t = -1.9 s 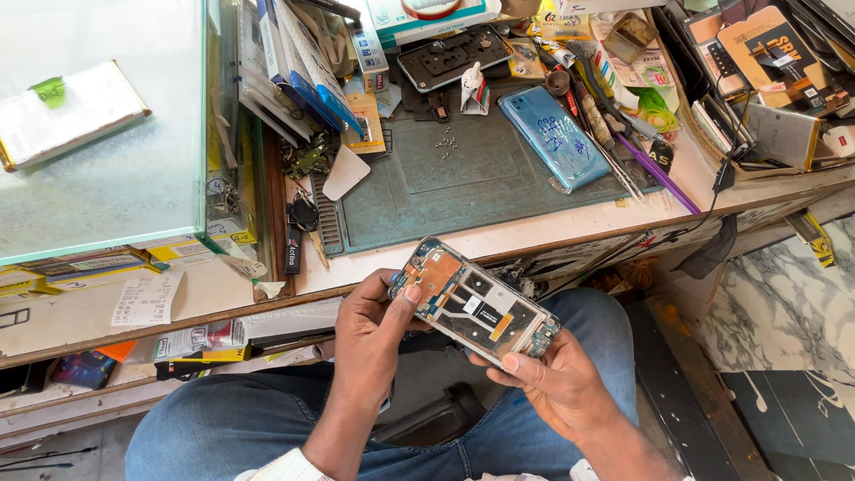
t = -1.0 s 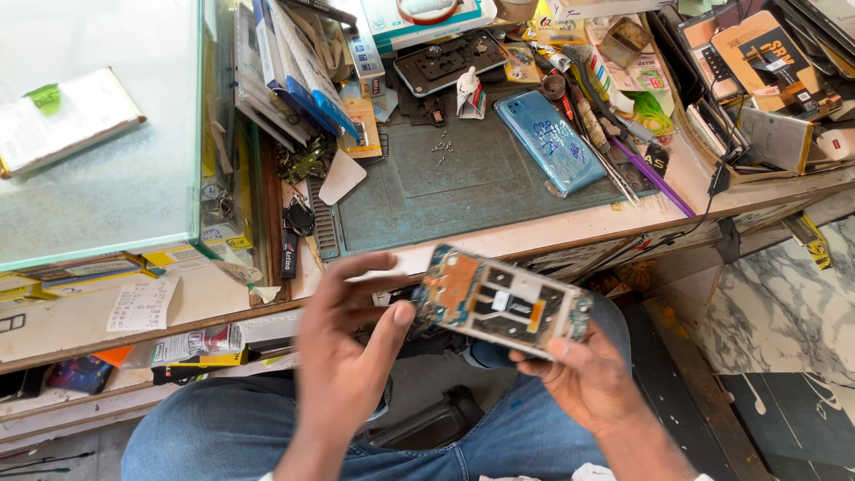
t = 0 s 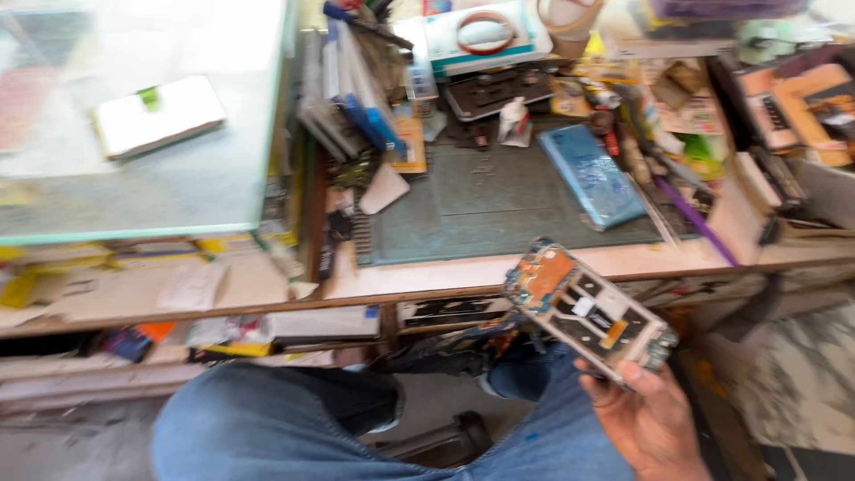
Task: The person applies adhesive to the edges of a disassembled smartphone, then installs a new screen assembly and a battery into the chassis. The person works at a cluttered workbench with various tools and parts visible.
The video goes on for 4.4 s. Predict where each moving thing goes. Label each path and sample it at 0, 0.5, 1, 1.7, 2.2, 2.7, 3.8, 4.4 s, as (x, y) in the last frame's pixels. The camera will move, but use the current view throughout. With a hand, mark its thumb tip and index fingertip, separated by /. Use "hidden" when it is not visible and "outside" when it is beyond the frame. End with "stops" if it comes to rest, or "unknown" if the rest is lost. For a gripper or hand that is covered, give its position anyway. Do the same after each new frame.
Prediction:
opened smartphone chassis: (589, 311) (631, 304) (639, 309) (629, 308) (688, 291) (586, 228) (481, 202) (489, 202)
flat white and blue HD+ box: (366, 91) (366, 91) (366, 91) (371, 92) (505, 198) (480, 213) (485, 235) (485, 235)
left hand: outside/(576, 432) (511, 282)/(493, 213) (490, 218)/(491, 165) (380, 101)/(358, 65) (447, 183)/(454, 163) (445, 192)/(434, 165) (450, 244)/(412, 174) (448, 232)/(426, 159)
right hand: (630, 366)/(611, 327) (669, 364)/(654, 325) (680, 368)/(661, 330) (674, 367)/(651, 329) (730, 348)/(710, 315) (644, 251)/(625, 232) (529, 211)/(559, 205) (551, 219)/(540, 172)

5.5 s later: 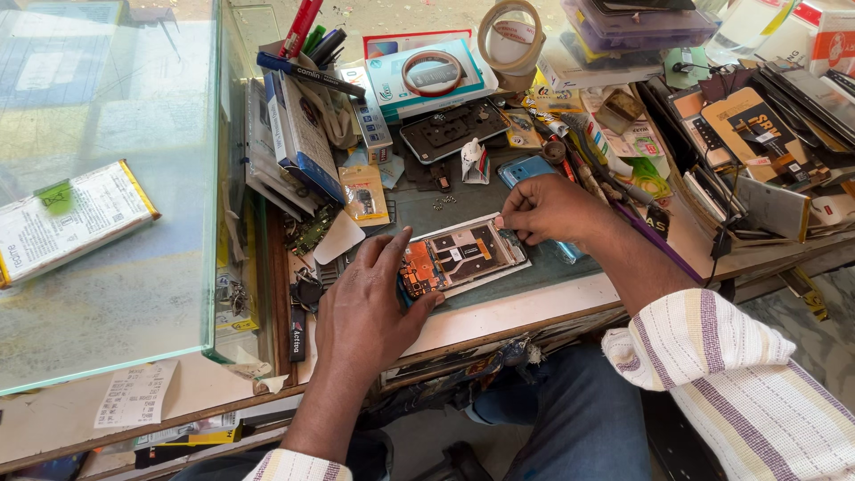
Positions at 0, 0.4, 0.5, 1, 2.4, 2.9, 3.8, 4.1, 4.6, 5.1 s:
opened smartphone chassis: (460, 257) (462, 257) (462, 257) (460, 257) (441, 262) stops
left hand: (435, 299)/(402, 224) (436, 299)/(405, 227) (436, 299)/(404, 228) (435, 300)/(405, 230) (429, 298)/(408, 252) (428, 300)/(415, 263) (428, 296)/(426, 270) (431, 296)/(426, 271) (428, 298)/(415, 264) (429, 300)/(414, 267)
right hand: (500, 224)/(507, 223) (500, 223)/(507, 222) (501, 223)/(508, 222) (498, 226)/(510, 223) (445, 261)/(430, 246) (447, 260)/(432, 250) (455, 266)/(432, 255) (458, 264)/(438, 255) (456, 274)/(444, 260) (456, 275)/(444, 265)

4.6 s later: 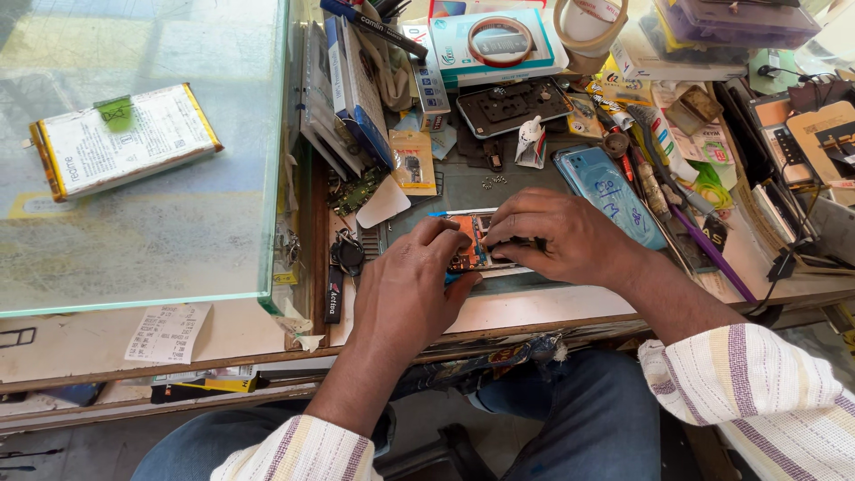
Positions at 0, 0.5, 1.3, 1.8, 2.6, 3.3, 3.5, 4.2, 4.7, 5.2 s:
opened smartphone chassis: (486, 243) (486, 243) (485, 244) (506, 243) stops
left hand: (472, 279)/(463, 241) (472, 281)/(461, 244) (473, 280)/(462, 245) (481, 280)/(478, 242) (479, 278)/(478, 242) (479, 279)/(478, 243) (480, 280)/(480, 244) (482, 279)/(479, 243) (506, 300)/(489, 253) (509, 304)/(487, 254)
right hand: (503, 258)/(493, 241) (502, 259)/(492, 246) (504, 260)/(490, 246) (543, 274)/(523, 238) (528, 275)/(505, 243) (501, 245)/(502, 234) (507, 247)/(503, 237) (499, 249)/(494, 239) (502, 246)/(493, 234) (516, 237)/(495, 220)

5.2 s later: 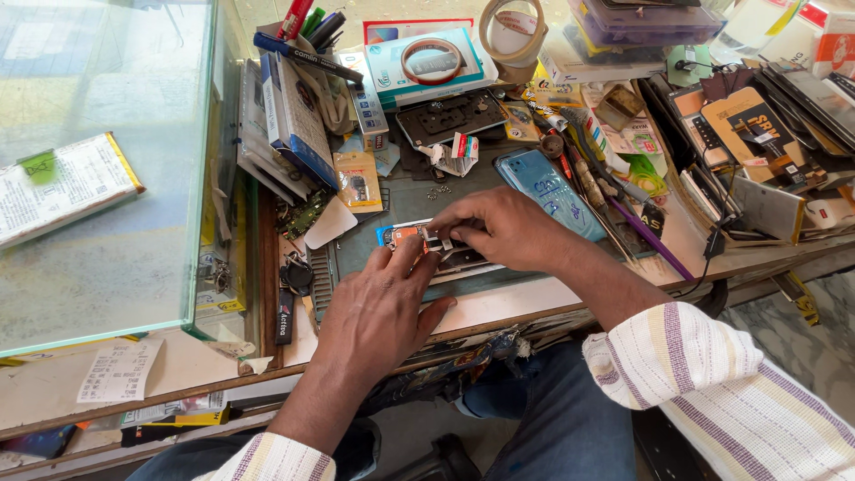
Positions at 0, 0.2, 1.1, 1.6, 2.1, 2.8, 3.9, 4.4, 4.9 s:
right hand: (455, 240)/(434, 226) (463, 238)/(442, 211) (452, 247)/(445, 239) (449, 251)/(442, 238) (445, 251)/(429, 235) (443, 251)/(425, 230) (448, 249)/(421, 216) (447, 251)/(425, 228) (449, 248)/(424, 223)

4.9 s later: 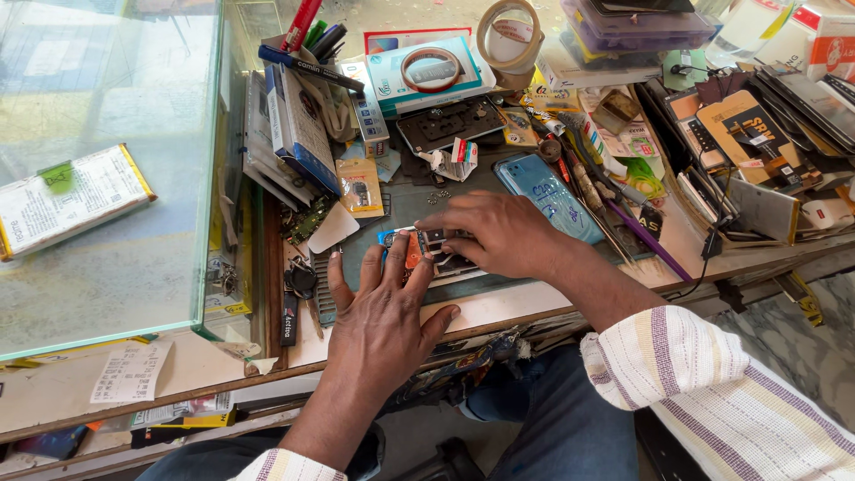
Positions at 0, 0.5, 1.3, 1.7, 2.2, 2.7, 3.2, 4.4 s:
opened smartphone chassis: (438, 253) (438, 254) (449, 250) (445, 252) (445, 252) (408, 249) (444, 254) (434, 252)
white phone battery with green tab: (70, 200) (70, 200) (70, 200) (70, 200) (70, 200) (82, 206) (481, 212) (463, 246)
right hand: (449, 250)/(424, 226) (450, 255)/(432, 242) (469, 230)/(450, 221) (474, 231)/(465, 222) (320, 196)/(312, 179) (144, 231)/(45, 123) (502, 243)/(469, 195) (485, 271)/(457, 237)

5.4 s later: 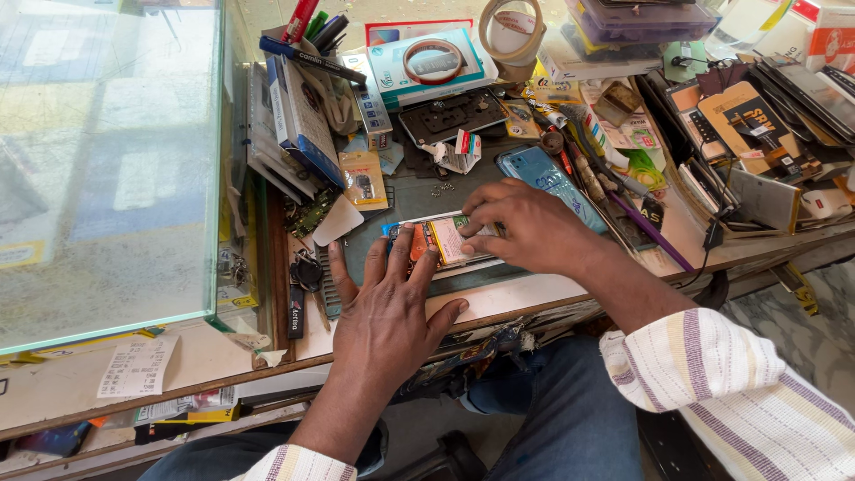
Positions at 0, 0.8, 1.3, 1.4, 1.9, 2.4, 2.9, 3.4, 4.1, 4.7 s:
left hand: (461, 301)/(429, 246) (462, 301)/(416, 237) (462, 301)/(415, 236) (462, 301)/(415, 236) (461, 302)/(418, 233) (461, 301)/(419, 231) (460, 301)/(416, 231) (460, 299)/(417, 233) (456, 296)/(414, 228) (455, 293)/(413, 225)
right hand: (466, 254)/(470, 236) (464, 258)/(472, 236) (460, 260)/(449, 234) (459, 261)/(446, 234) (457, 260)/(431, 232) (465, 255)/(429, 236) (461, 255)/(435, 234) (463, 255)/(436, 232) (459, 251)/(445, 211) (463, 218)/(459, 211)

